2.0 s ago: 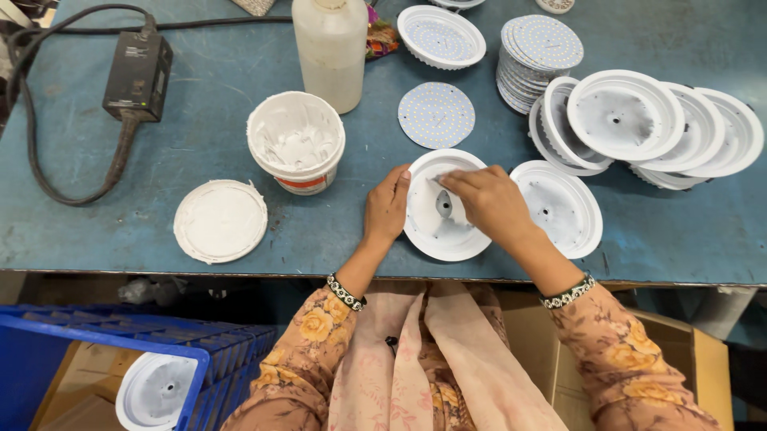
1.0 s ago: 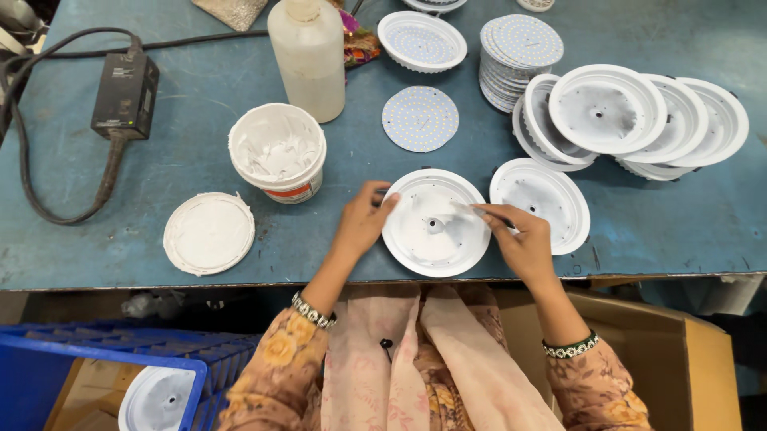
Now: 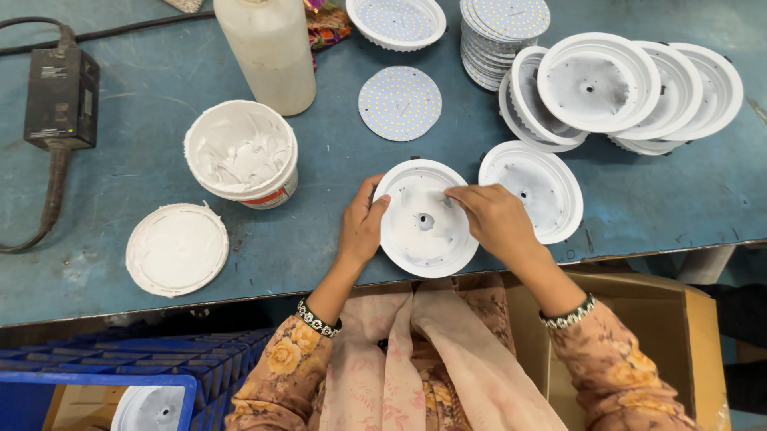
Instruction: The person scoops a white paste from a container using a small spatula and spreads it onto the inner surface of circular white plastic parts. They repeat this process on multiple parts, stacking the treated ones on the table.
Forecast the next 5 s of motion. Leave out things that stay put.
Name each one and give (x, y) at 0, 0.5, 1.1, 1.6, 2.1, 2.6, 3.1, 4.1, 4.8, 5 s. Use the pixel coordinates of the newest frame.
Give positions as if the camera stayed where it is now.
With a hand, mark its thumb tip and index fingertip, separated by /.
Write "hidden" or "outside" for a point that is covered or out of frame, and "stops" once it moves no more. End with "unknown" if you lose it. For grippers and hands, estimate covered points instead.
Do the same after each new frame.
small flat metal spatula: (448, 199) (452, 229) (439, 245) (445, 229) (485, 225) (498, 218) (464, 215) (382, 154) (252, 153) (245, 143)
round LED board with metal back: (400, 103) (400, 103) (400, 103) (400, 103) (407, 98) (407, 94) (402, 185) (279, 280) (282, 251) (286, 254)
left hand: (384, 196)/(389, 180) (383, 196)/(387, 180) (382, 193)/(383, 176) (382, 191)/(383, 176) (439, 133)/(407, 67) (436, 106)/(398, 48) (348, 181)/(390, 124) (213, 299)/(267, 221) (232, 255)/(293, 210) (240, 258)/(297, 211)
right hand: (465, 206)/(450, 192) (482, 237)/(460, 225) (474, 257)/(448, 238) (484, 243)/(460, 224) (505, 230)/(500, 217) (517, 221)/(510, 210) (488, 230)/(488, 211) (417, 164)/(405, 142) (267, 152)/(262, 152) (247, 133)/(243, 135)

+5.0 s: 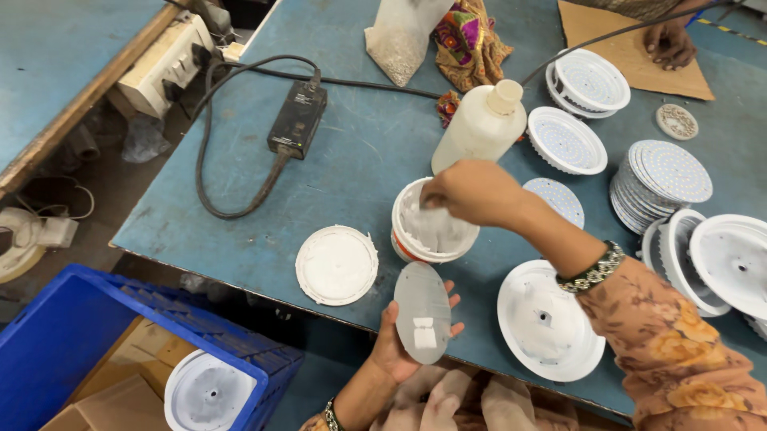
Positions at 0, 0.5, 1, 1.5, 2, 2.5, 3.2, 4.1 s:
small flat metal spatula: (429, 212) (441, 234) (478, 224) (485, 307) (501, 369) (600, 377) (571, 406) (586, 404)
round LED board with metal back: (422, 312) (420, 316) (427, 320) (462, 335) (508, 365) (553, 404) (546, 393) (562, 399)
left hand: (392, 303)/(433, 276) (376, 297)/(430, 279) (377, 300)/(437, 281) (412, 315)/(458, 277) (460, 352)/(498, 297) (508, 376)/(559, 342) (519, 348)/(551, 326) (539, 364)/(559, 326)
right hand: (436, 206)/(429, 205) (458, 234)/(445, 224) (485, 218)/(473, 212) (516, 329)/(508, 313) (519, 414)/(509, 392) (638, 417)/(630, 398) outside/(595, 427) (616, 430)/(616, 417)

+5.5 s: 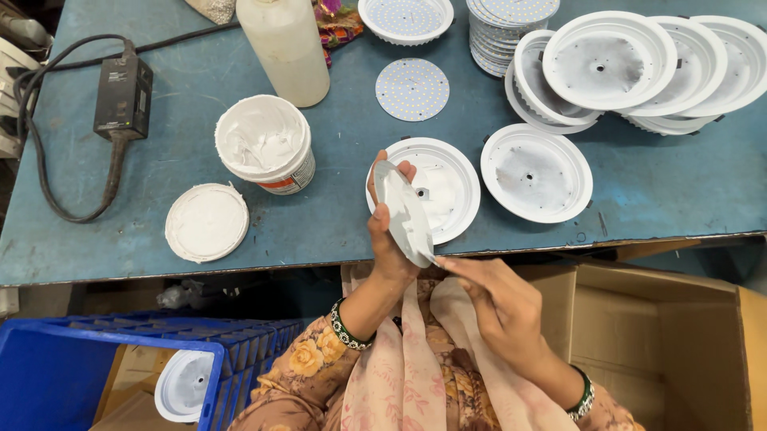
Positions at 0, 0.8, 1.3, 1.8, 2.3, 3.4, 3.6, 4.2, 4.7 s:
small flat metal spatula: (429, 257) (423, 232) (425, 248) (427, 239) (422, 260) (429, 207) (413, 243) (456, 208) (433, 220)
round LED board with metal back: (404, 214) (401, 215) (405, 214) (396, 212) (388, 210) (415, 235) (408, 231) (422, 231) (416, 238)
left hand: (383, 210)/(383, 157) (372, 214)/(379, 157) (389, 224)/(382, 151) (360, 208)/(374, 153) (357, 211)/(356, 155) (392, 265)/(418, 162) (385, 260)/(410, 160) (429, 298)/(418, 164) (412, 275)/(408, 164)
right hand: (469, 277)/(453, 261) (458, 246)/(445, 230) (458, 266)/(442, 249) (468, 255)/(451, 242) (459, 282)/(444, 271) (463, 229)/(454, 209) (456, 262)/(444, 246) (468, 211)/(465, 193) (443, 229)/(441, 206)

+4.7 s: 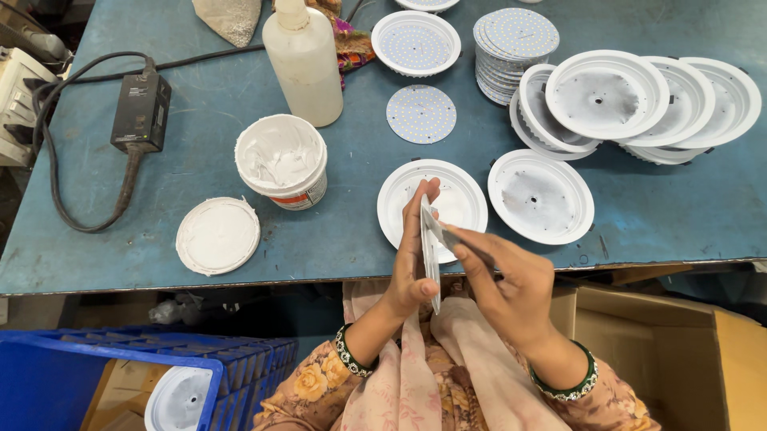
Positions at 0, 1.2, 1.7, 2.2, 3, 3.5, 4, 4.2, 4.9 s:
small flat metal spatula: (448, 237) (409, 259) (424, 291) (469, 268) (602, 264) (645, 215) (635, 196) (631, 194) (556, 200)
round white plastic housing: (433, 211) (433, 211) (433, 211) (433, 211) (433, 211) (435, 198) (429, 60) (421, 30) (410, 36)
round white plastic housing: (539, 198) (539, 198) (539, 198) (539, 198) (539, 198) (539, 198) (539, 198) (539, 198) (490, 200)
round LED board with metal back: (430, 254) (414, 242) (416, 241) (441, 255) (440, 211) (436, 197) (431, 58) (422, 29) (410, 37)
left hand: (430, 289)/(421, 184) (376, 230)/(419, 191) (383, 226)/(418, 187) (389, 235)/(469, 193) (462, 222)/(445, 154) (395, 185)/(388, 179) (396, 74)/(382, 68) (398, 52)/(382, 49) (469, 167)/(457, 154)
right hand: (459, 246)/(457, 224) (448, 286)/(429, 265) (463, 316)/(447, 298) (500, 280)/(495, 262) (631, 272)/(624, 260) (659, 223)/(654, 217) (650, 198)/(647, 194) (649, 198)/(644, 191) (577, 207)/(572, 197)

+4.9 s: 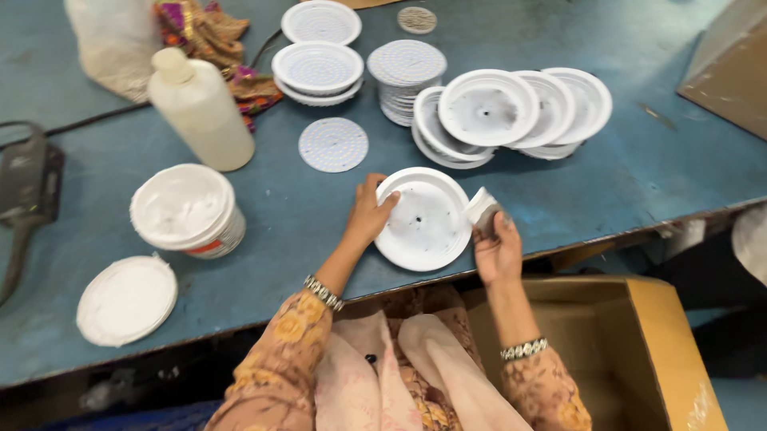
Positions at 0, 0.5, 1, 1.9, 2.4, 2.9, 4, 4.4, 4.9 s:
small flat metal spatula: (483, 211) (371, 227) (361, 226) (369, 230) (376, 238) (218, 198) (198, 218) (201, 193) (247, 145)
round white plastic housing: (422, 219) (377, 253) (375, 252) stops
left hand: (398, 190)/(386, 178) (336, 237)/(341, 225) (332, 238)/(338, 223) (328, 239)/(334, 223) (328, 239)/(334, 224) (323, 234)/(329, 217) (324, 232)/(330, 217) stops
right hand: (502, 214)/(496, 206) (395, 242)/(381, 227) (376, 245)/(357, 232) (383, 249)/(367, 237) (406, 253)/(385, 240) (245, 201)/(226, 192) (224, 206)/(205, 224) (221, 182)/(205, 180) (259, 137)/(253, 133)

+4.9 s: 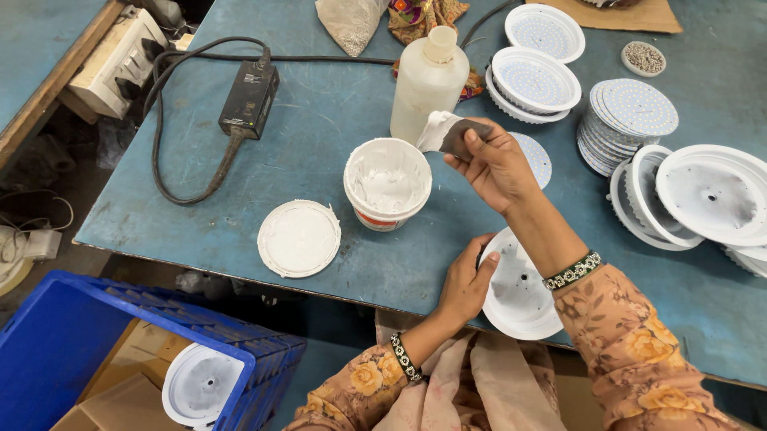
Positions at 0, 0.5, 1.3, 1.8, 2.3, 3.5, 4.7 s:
small flat metal spatula: (453, 134) (463, 149) (506, 269) (538, 259) (505, 286) (514, 254) (507, 305)
left hand: (494, 253)/(496, 238) (491, 253)/(491, 237) (480, 248)/(489, 235) stops
right hand: (472, 132)/(463, 125) (486, 146)/(476, 142) (533, 300)/(513, 278) (568, 278)/(547, 263) (532, 313)/(506, 291) (538, 272)/(527, 254) (528, 337)/(507, 310)

